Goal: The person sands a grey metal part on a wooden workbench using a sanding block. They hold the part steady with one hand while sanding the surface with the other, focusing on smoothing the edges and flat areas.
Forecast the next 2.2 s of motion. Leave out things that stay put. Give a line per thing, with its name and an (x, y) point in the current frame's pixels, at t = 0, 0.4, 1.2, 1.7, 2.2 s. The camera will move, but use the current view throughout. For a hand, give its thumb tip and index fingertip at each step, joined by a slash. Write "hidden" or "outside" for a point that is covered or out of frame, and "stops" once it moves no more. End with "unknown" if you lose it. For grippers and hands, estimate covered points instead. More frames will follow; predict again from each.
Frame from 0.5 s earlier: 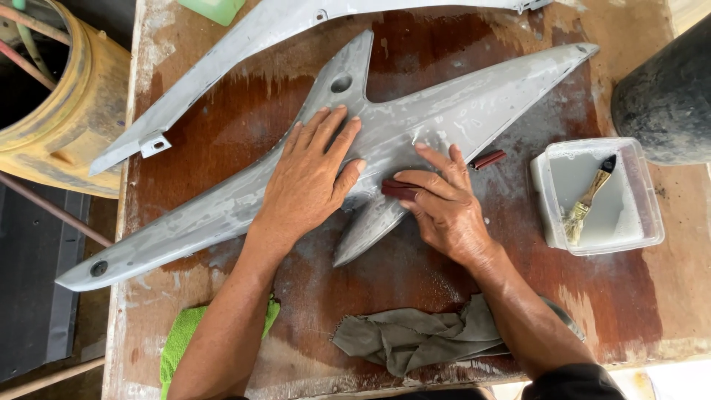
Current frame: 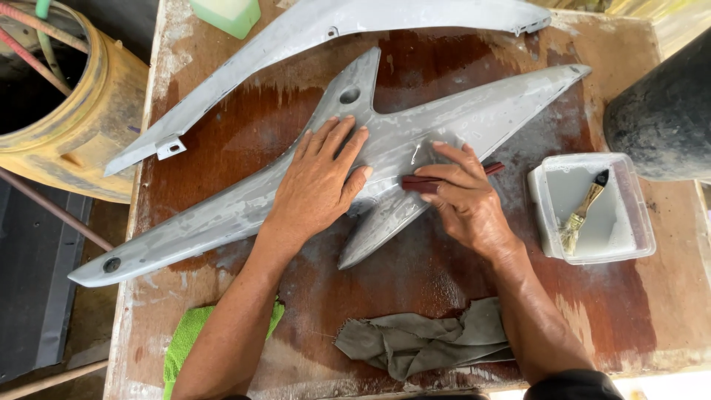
right hand: (418, 196)/(420, 192) (412, 198)/(407, 192) (430, 189)/(425, 182) (422, 188)/(419, 182) (417, 186)/(415, 182)

